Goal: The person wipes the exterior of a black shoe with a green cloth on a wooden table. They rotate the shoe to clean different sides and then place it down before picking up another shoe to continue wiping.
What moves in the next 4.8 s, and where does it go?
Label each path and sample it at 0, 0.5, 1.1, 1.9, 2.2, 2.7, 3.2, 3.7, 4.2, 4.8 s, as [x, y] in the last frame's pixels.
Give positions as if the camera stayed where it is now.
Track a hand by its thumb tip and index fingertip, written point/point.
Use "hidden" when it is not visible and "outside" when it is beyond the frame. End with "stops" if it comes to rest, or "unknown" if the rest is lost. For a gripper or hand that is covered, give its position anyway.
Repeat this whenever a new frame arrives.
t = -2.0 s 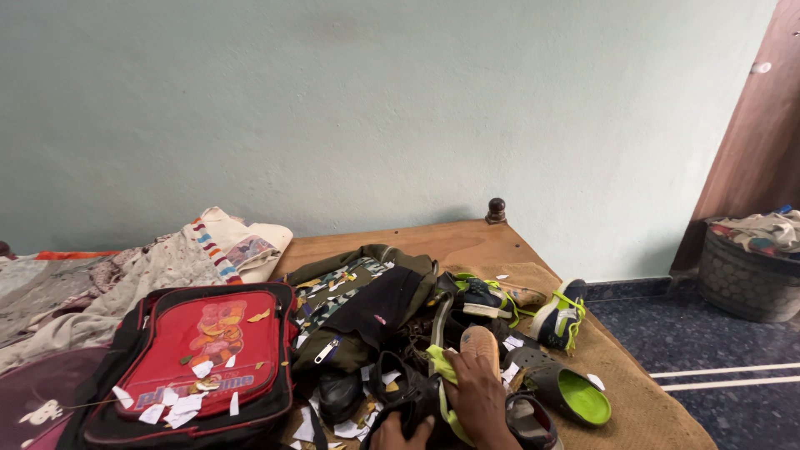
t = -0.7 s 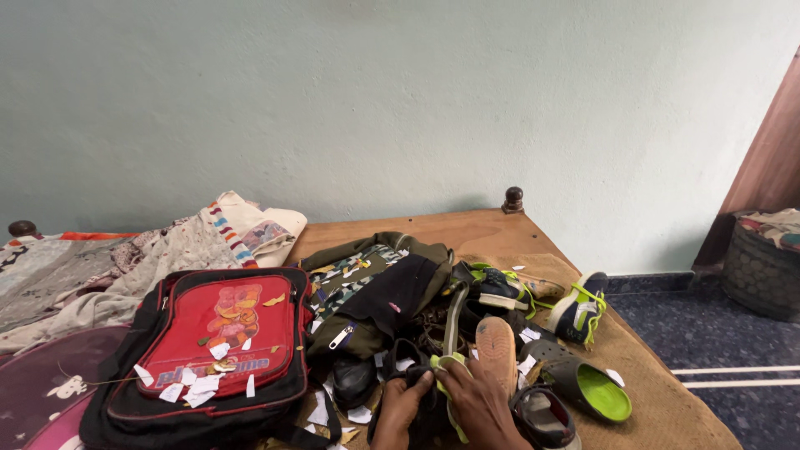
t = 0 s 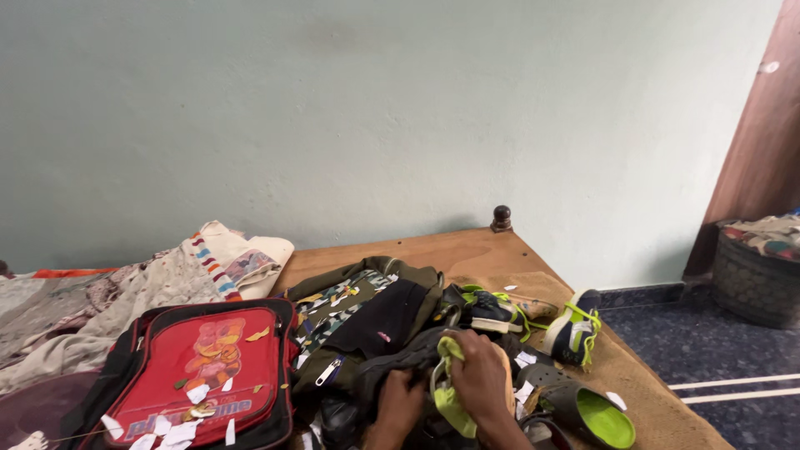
black leather shoe: [402, 363] [413, 363] [412, 365] [415, 362] [413, 367] [423, 370] [421, 373] [403, 384] [547, 379] [655, 398]
lime green cloth: [451, 390] [439, 394] [436, 404] [446, 395] [454, 397] [464, 389] [414, 397] [423, 368] [634, 431] outside
left hand: [427, 376]/[423, 371] [436, 391]/[438, 373] [430, 378]/[444, 371] [440, 388]/[443, 382] [442, 397]/[437, 379] [446, 397]/[448, 372] [443, 402]/[441, 392] [439, 404]/[439, 400] [529, 382]/[518, 373] [690, 406]/[648, 378]
right hand: [455, 357]/[444, 338] [444, 396]/[428, 376] [433, 389]/[436, 371] [444, 374]/[444, 363] [457, 379]/[461, 360] [462, 380]/[463, 361] [411, 405]/[395, 390] [430, 382]/[422, 364] [614, 360]/[598, 348] [691, 392]/[691, 410]

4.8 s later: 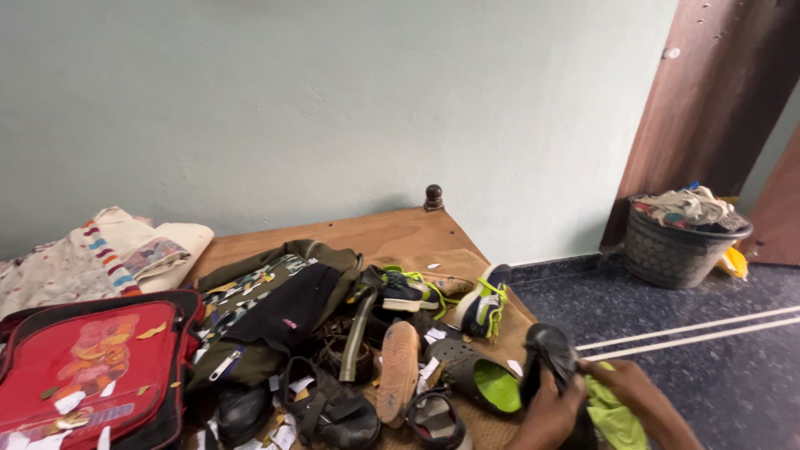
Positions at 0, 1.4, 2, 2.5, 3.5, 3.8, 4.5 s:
lime green cloth: [612, 413] [588, 390] [586, 390] [599, 389] [577, 348] [489, 372] [438, 396]
grey clog with green lining: [480, 376] [480, 376] [460, 368] [453, 366] [431, 385] [430, 389] [417, 390]
shoe with tan sole: [398, 371] [398, 371] [398, 371] [398, 371] [352, 387] [352, 387] [346, 393]
small dark shoe with red trim: [438, 421] [438, 421] [438, 421] [438, 406] [428, 429] [431, 434] [419, 430]
left hand: [576, 377]/[545, 354] [516, 347]/[522, 341] [512, 359]/[514, 361] [508, 371]/[508, 373] [438, 383]/[432, 341] [423, 375]/[421, 347] [394, 370]/[395, 346]
right hand: [582, 363]/[584, 379] [561, 357]/[568, 349] [552, 357]/[568, 344] [569, 350]/[582, 348] [563, 351]/[575, 328] [472, 369]/[485, 346] [423, 406]/[434, 386]

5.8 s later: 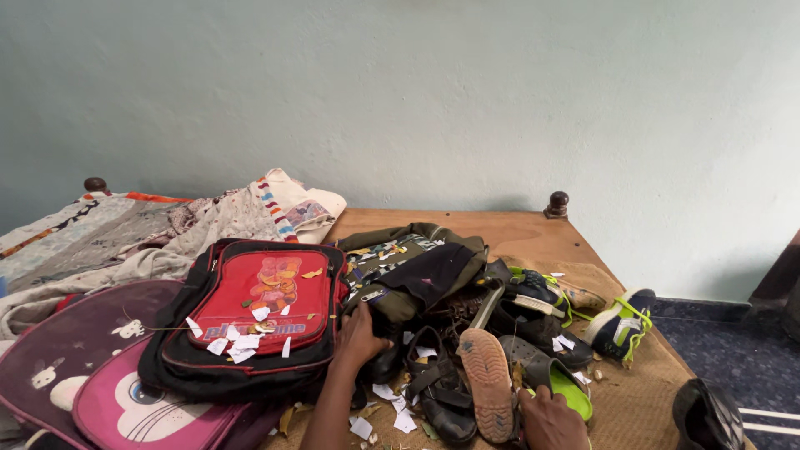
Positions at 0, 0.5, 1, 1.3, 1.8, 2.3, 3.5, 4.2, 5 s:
black leather shoe: [382, 356] [388, 359] [434, 316] [446, 328] [450, 322] [413, 334] [406, 316] [417, 342] [407, 321]
lime green cloth: [528, 396] [532, 400] [546, 390] [576, 384] [520, 377] [464, 338] [453, 323] [434, 315] [463, 341]
left hand: [389, 346]/[365, 306] [395, 322]/[383, 313] [403, 267]/[408, 277] [469, 321]/[457, 316] [451, 350]/[457, 285] [395, 324]/[385, 310] [409, 331]/[392, 308] stops
right hand: [531, 413]/[529, 402] [535, 416]/[533, 401] [535, 387]/[545, 378] [590, 329]/[589, 328] [527, 344]/[526, 342] [471, 323]/[476, 304] [406, 332]/[399, 313] [417, 289]/[420, 277] [408, 317]/[409, 315]

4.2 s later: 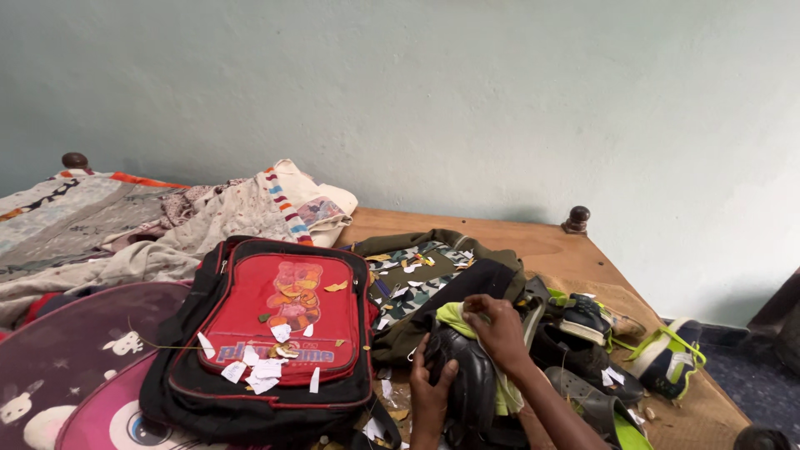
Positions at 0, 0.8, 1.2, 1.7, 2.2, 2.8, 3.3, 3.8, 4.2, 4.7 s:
black leather shoe: [464, 378] [450, 351] [438, 356] [453, 342] [461, 370] [457, 350] [460, 371] [457, 345] [451, 341] [458, 376]
lime green cloth: [485, 347] [525, 384] [485, 350] [482, 359] [475, 333] [480, 385] [471, 351] [468, 373] [474, 381] [500, 356]
left hand: [455, 361]/[432, 337] [453, 360]/[430, 334] [451, 363]/[427, 332] [454, 368]/[432, 336] [454, 359]/[429, 333] [452, 359]/[435, 338] [439, 353]/[426, 337] [441, 359]/[429, 336] [441, 357]/[426, 338] [445, 362]/[433, 341]
right hand: [466, 315]/[467, 301] [457, 349]/[457, 346] [431, 298]/[433, 300] [460, 365]/[467, 338] [457, 299]/[455, 298] [490, 364]/[484, 351] [455, 309]/[450, 306] [478, 375]/[470, 353] [464, 374]/[461, 349] [448, 314]/[446, 304]

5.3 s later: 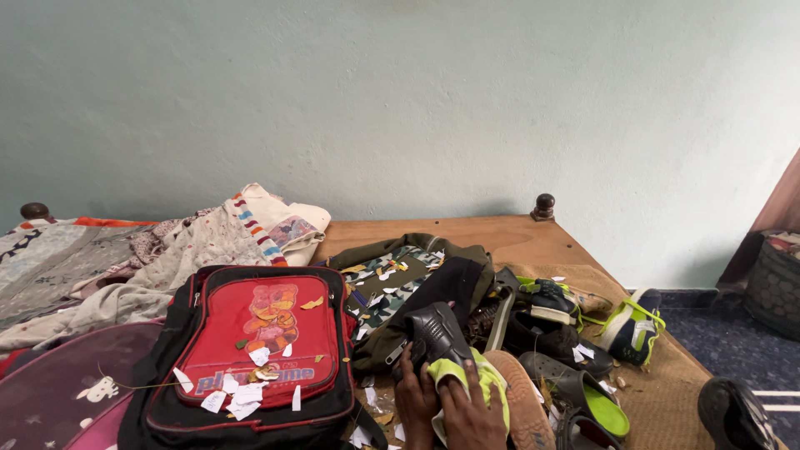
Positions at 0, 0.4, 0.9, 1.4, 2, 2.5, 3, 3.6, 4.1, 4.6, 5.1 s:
black leather shoe: [439, 344] [429, 339] [435, 346] [437, 341] [439, 339] [473, 326] [498, 373] [497, 367] [496, 367] [486, 375] [472, 373]
lime green cloth: [471, 387] [460, 372] [468, 378] [470, 389] [471, 392] [521, 390] [561, 390] [559, 393] [563, 393] [561, 405] [565, 391]
left hand: [423, 361]/[408, 342] [435, 357]/[408, 337] [461, 376]/[408, 338] [453, 371]/[407, 338] [441, 360]/[388, 336] [458, 330]/[439, 329] [491, 369]/[459, 361] [484, 351]/[480, 355] [494, 357]/[491, 358] [501, 368]/[482, 367] [495, 376]/[471, 374]
right hand: [447, 405]/[443, 376] [454, 334]/[444, 323] [466, 339]/[467, 338] [469, 384]/[459, 360] [464, 382]/[475, 360] [522, 344]/[515, 331] [526, 347]/[518, 329] [540, 356]/[531, 341] [527, 360]/[508, 340] [526, 355]/[521, 339] [508, 362]/[497, 346]

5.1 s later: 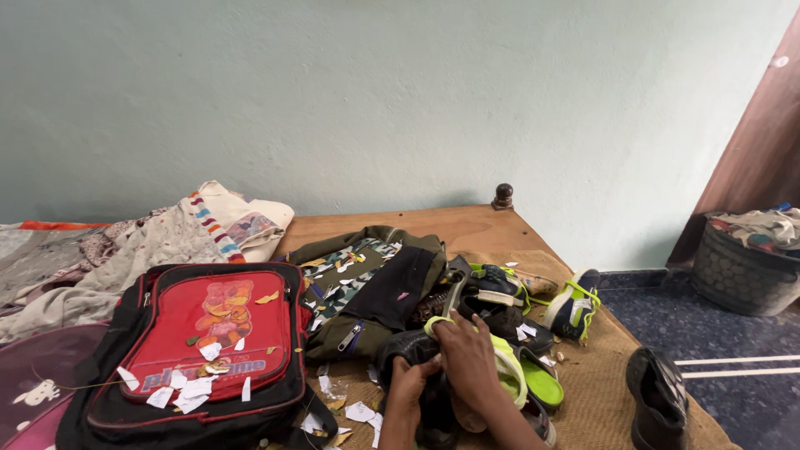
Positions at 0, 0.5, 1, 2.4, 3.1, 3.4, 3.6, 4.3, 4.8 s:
lime green cloth: [498, 365] [484, 370] [493, 353] [497, 373] [490, 386] [490, 377] [483, 389] [488, 375] [477, 381]
left hand: [440, 356]/[421, 357] [444, 351]/[439, 351] [454, 357]/[449, 349] [450, 367]/[456, 371] [452, 362]/[456, 360] [448, 360]/[455, 359] [450, 358]/[455, 358] [428, 338]/[432, 336] [406, 342]/[418, 346]
right hand: [448, 341]/[439, 328] [490, 355]/[480, 334] [480, 327]/[468, 305] [440, 344]/[430, 326] [485, 333]/[471, 312] [453, 342]/[440, 322] [485, 340]/[473, 318] [454, 348]/[436, 322] [470, 343]/[470, 326]

